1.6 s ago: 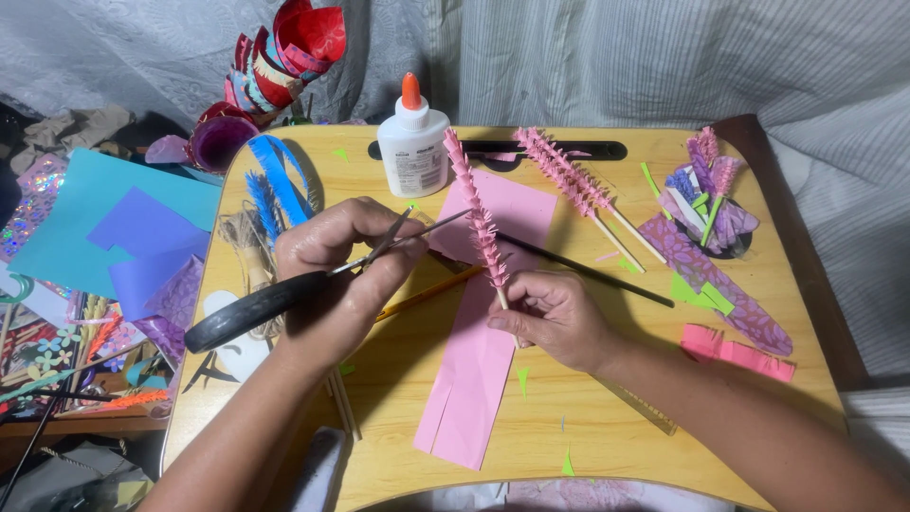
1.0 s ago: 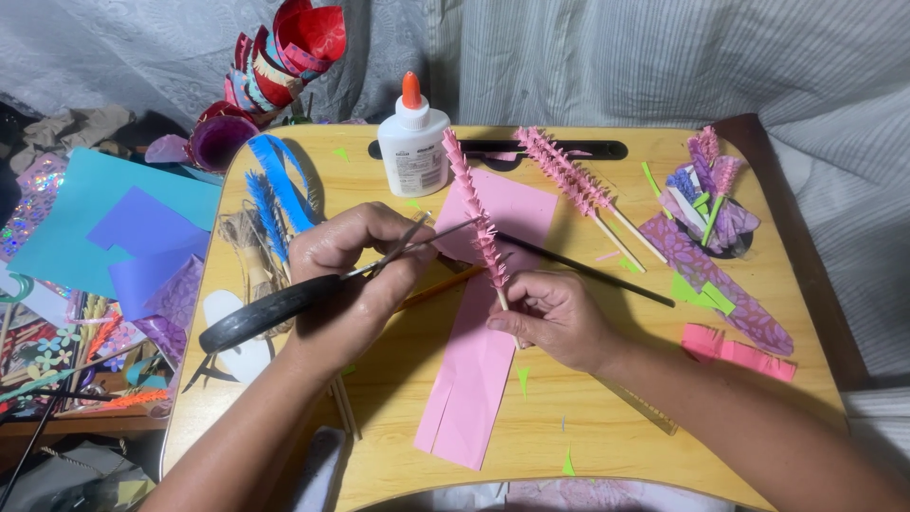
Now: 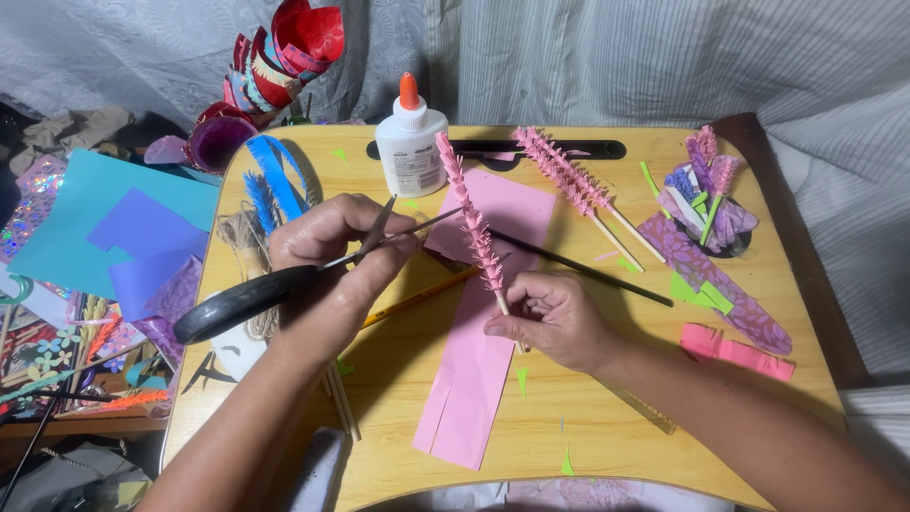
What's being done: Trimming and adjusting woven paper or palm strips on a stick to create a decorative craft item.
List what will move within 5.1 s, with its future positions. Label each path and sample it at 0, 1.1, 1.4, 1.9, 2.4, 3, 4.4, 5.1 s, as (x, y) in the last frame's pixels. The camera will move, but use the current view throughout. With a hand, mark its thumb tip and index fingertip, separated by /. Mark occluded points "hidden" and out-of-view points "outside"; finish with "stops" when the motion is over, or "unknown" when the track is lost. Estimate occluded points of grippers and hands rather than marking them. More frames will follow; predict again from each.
black-handled scissors: (316, 272) (312, 269) (320, 275) (339, 279) (326, 280) (326, 269) (319, 270) (350, 325)
pink fringed paper flower stick: (476, 232) (481, 232) (500, 220) (495, 227) (494, 224) (488, 230) stops
left hand: (410, 237)/(404, 235) (406, 238)/(399, 235) (414, 240)/(408, 240) (426, 249)/(429, 240) (426, 260)/(426, 248) (421, 240)/(415, 232) (415, 241)/(410, 237) (417, 274)/(431, 265)
right hand: (487, 332)/(501, 324) (495, 313)/(492, 308) (503, 303)/(495, 322) (503, 310)/(494, 324) (501, 311)/(491, 316) (496, 318)/(488, 309) (493, 329)/(491, 315) (493, 335)/(502, 321)

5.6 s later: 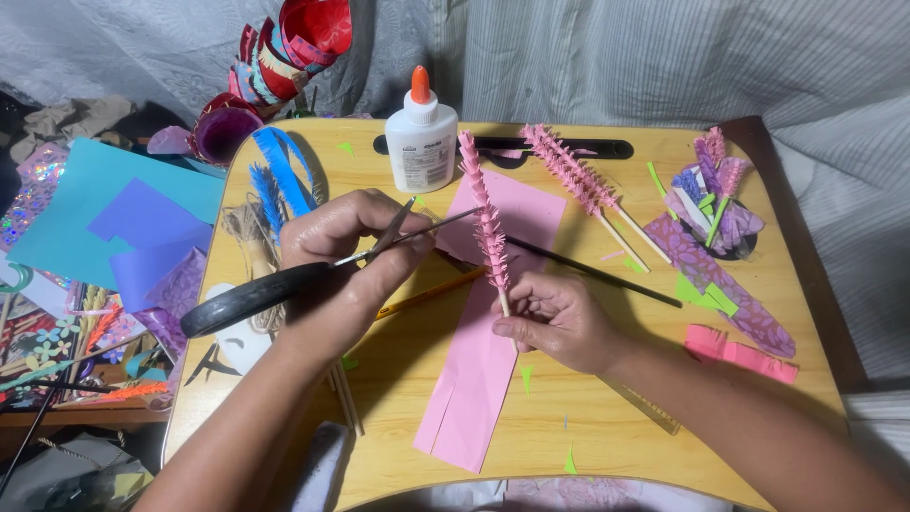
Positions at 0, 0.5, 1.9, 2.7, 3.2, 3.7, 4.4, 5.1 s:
black-handled scissors: (328, 269) (349, 291) (313, 268) (336, 272) (316, 264) (326, 269) (310, 273) (330, 277)
pink fringed paper flower stick: (491, 235) (486, 235) (486, 235) (491, 235) (490, 232) (489, 236) (559, 224) (513, 235)
left hand: (426, 235)/(420, 233) (430, 256)/(439, 250) (415, 232)/(400, 238) (428, 244)/(426, 240) (414, 233)/(408, 228) (423, 238)/(417, 233) (412, 235)/(403, 235) (429, 247)/(426, 238)
right hand: (499, 331)/(501, 314) (496, 336)/(508, 320) (496, 336)/(508, 319) (494, 339)/(511, 323) (496, 335)/(514, 323) (492, 339)/(514, 325) (509, 304)/(504, 326) (501, 320)/(493, 327)

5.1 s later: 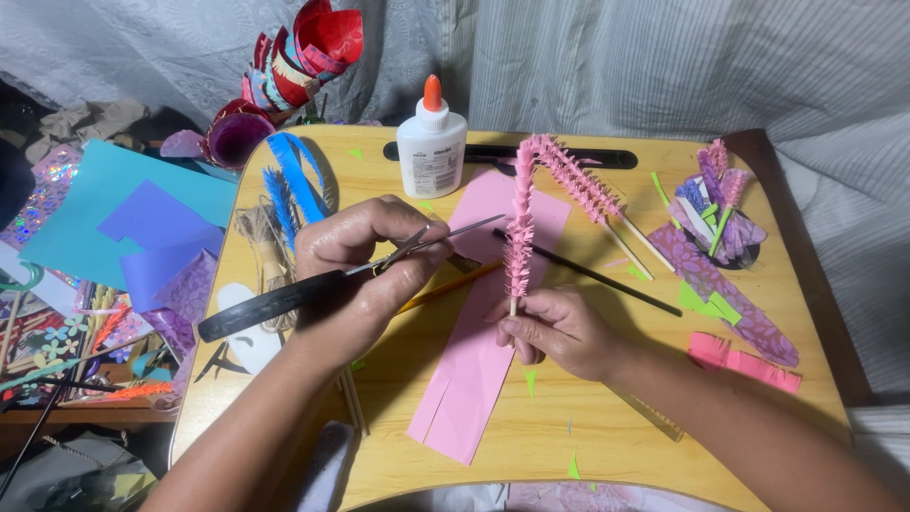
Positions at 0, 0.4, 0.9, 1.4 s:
black-handled scissors: (346, 276) (356, 274) (403, 318) (348, 274)
left hand: (441, 249)/(439, 241) (446, 253)/(447, 242) (462, 282)/(460, 266) (442, 245)/(439, 239)

